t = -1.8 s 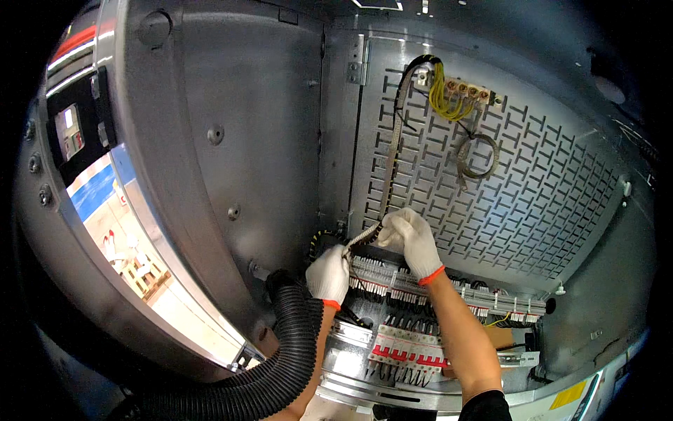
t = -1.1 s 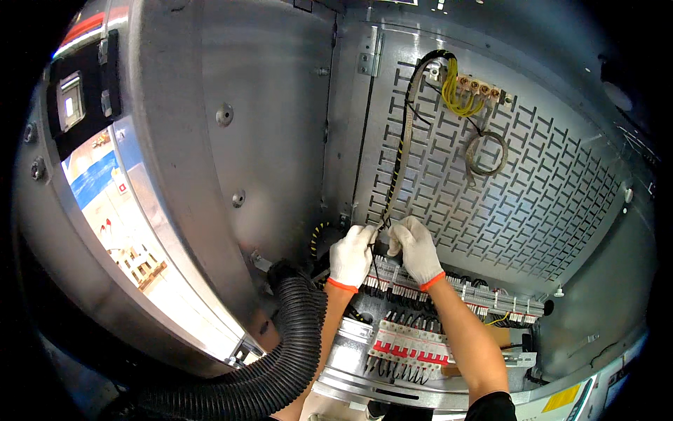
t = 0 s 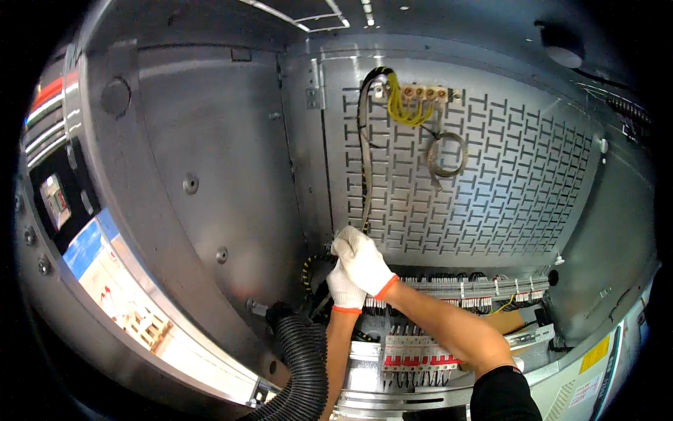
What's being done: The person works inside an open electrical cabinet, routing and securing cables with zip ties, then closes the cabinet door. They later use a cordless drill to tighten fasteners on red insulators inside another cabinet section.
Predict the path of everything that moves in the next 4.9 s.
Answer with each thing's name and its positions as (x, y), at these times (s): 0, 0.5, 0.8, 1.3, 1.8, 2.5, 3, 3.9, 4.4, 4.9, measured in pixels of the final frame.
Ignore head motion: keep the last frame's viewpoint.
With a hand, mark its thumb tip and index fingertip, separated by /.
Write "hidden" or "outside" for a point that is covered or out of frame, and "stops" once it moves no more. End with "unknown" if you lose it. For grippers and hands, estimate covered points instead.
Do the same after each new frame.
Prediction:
black zip tie: hidden (374, 282) (369, 274) (362, 261) (375, 275) (378, 276) (374, 281) outside outside outside
black zip tie: hidden hidden hidden (371, 245) (384, 254) (371, 241) (375, 248) (379, 254) stops
long braided metal strap: (367, 179) (368, 189) (367, 184) (368, 189) (366, 175) (368, 189) (368, 185) (347, 262) (347, 255) (342, 268)
left hand: (361, 259)/(352, 252) (364, 250)/(358, 242) (364, 256)/(359, 250) (365, 252)/(361, 247) (366, 252)/(361, 248) (364, 255)/(362, 240) (367, 252)/(363, 241) outside outside outside
right hand: (340, 243)/(339, 247) (374, 253)/(389, 256) (358, 247)/(362, 254) (377, 251)/(386, 254) (365, 195)/(371, 195) (368, 248)/(374, 251) (385, 262)/(389, 259) (318, 304)/(321, 307) (310, 296)/(309, 295) (328, 318)/(331, 315)

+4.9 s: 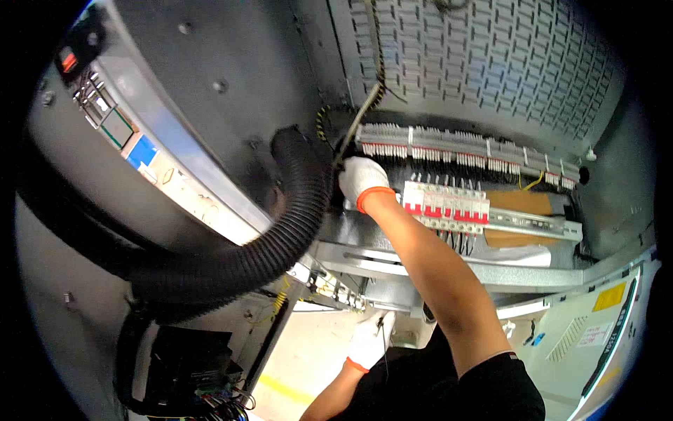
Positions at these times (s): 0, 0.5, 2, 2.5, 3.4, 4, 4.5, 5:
black zip tie: (384, 342) (311, 341) (363, 408) (376, 377) (385, 327) stops
long braided metal strap: (359, 119) (349, 134) hidden hidden (370, 256) (377, 239) (375, 243) (373, 247)
left hand: (391, 315)/(391, 322) (331, 325)/(344, 331) (368, 400)/(374, 400) (377, 370)/(383, 370) (383, 323)/(383, 324) stops
right hand: (346, 174)/(350, 172) (418, 316)/(414, 308) (435, 392)/(436, 390) (434, 368)/(437, 366) (371, 276)/(370, 270) (367, 251)/(366, 245) (365, 259)/(363, 253) (373, 266)/(375, 260)

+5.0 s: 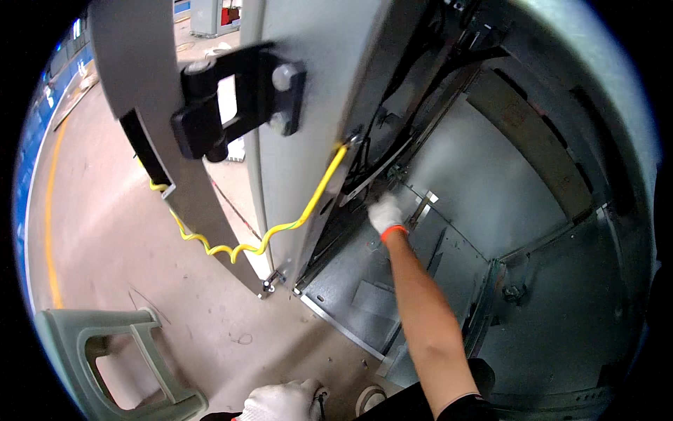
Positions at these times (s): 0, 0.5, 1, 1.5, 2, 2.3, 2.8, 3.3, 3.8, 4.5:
long braided metal strap: (376, 172) (371, 178) (377, 199) hidden hidden hidden hidden hidden hidden hidden
left hand: (318, 396)/(314, 391) (323, 398)/(320, 394) (324, 400)/(318, 397) (322, 394)/(314, 394) (328, 391)/(324, 391) (321, 390)/(317, 391) (333, 402)/(327, 404) (328, 380)/(321, 379) (328, 350)/(324, 350) (619, 116)/(578, 230)
right hand: (367, 196)/(375, 189) (349, 211)/(350, 207) (354, 218)/(356, 213) (328, 226)/(335, 213) (344, 200)/(357, 191) (354, 220)/(355, 210) (452, 101)/(455, 95) (432, 106)/(434, 94) (398, 99)/(406, 99) unknown

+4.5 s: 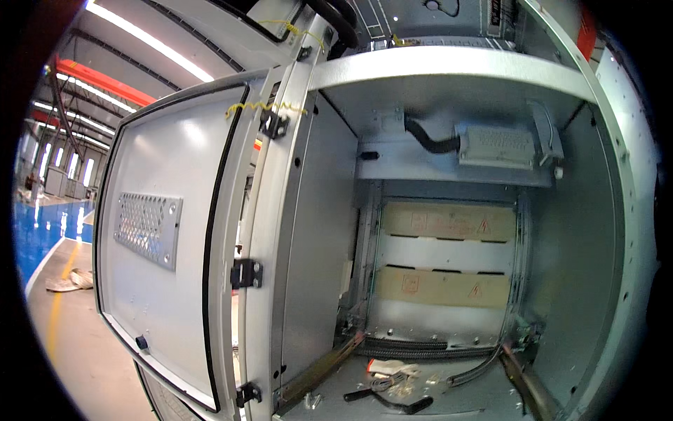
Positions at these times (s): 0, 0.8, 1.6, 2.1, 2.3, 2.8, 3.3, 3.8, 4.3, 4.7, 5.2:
black zip tie: hidden hidden hidden hidden (32, 267) (94, 260) (163, 256) (229, 259) (283, 264) (322, 263) (360, 261)

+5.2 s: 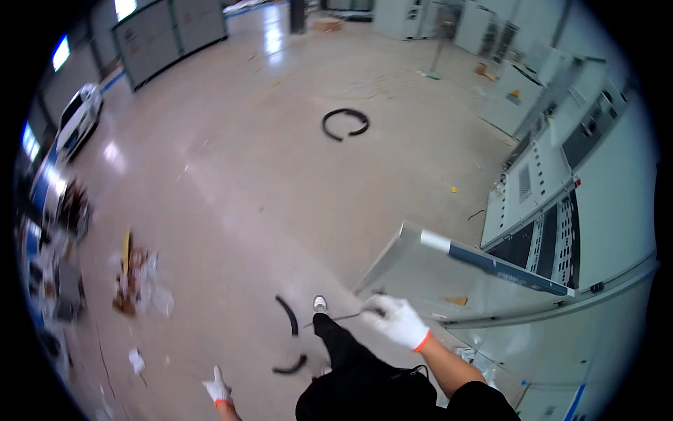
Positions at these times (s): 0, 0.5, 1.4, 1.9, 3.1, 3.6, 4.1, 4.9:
black zip tie: (342, 318) hidden hidden hidden hidden (440, 267) stops
left hand: (218, 366)/(216, 369) (319, 183)/(322, 184) (455, 192)/(447, 195) (473, 260)/(469, 262) (459, 320)/(460, 323) (478, 330)/(479, 332) (466, 326)/(465, 327) (471, 333)/(473, 336)
right hand: (363, 316)/(364, 310) (329, 180)/(335, 185) (441, 186)/(434, 191) (441, 217)/(436, 216) (443, 263)/(441, 265) stops

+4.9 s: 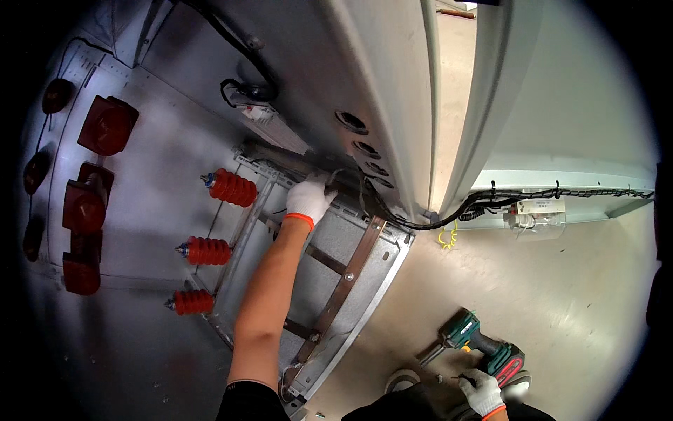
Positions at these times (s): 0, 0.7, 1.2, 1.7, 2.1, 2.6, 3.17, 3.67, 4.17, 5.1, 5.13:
curved braided metal strap: (345, 173) hidden hidden hidden hidden hidden (335, 254) (329, 231) (331, 215) (303, 180) (301, 181)
left hand: (329, 193)/(321, 186) (320, 180)/(317, 178) (298, 205)/(292, 213) (289, 181)/(284, 173) (303, 197)/(296, 204) (314, 196)/(307, 203) (296, 192)/(294, 184) (284, 186)/(282, 180) (292, 187)/(286, 186) (277, 201)/(283, 212) (278, 198)/(285, 208)
right hand: (462, 382)/(465, 375) (465, 382)/(469, 375) (470, 379)/(472, 374) (462, 387)/(466, 378) (466, 387)/(468, 381) (466, 386)/(468, 377) (466, 388)/(468, 380) (466, 386)/(467, 378) (465, 388)/(469, 380) (362, 229)/(363, 217) (357, 225)/(358, 211)

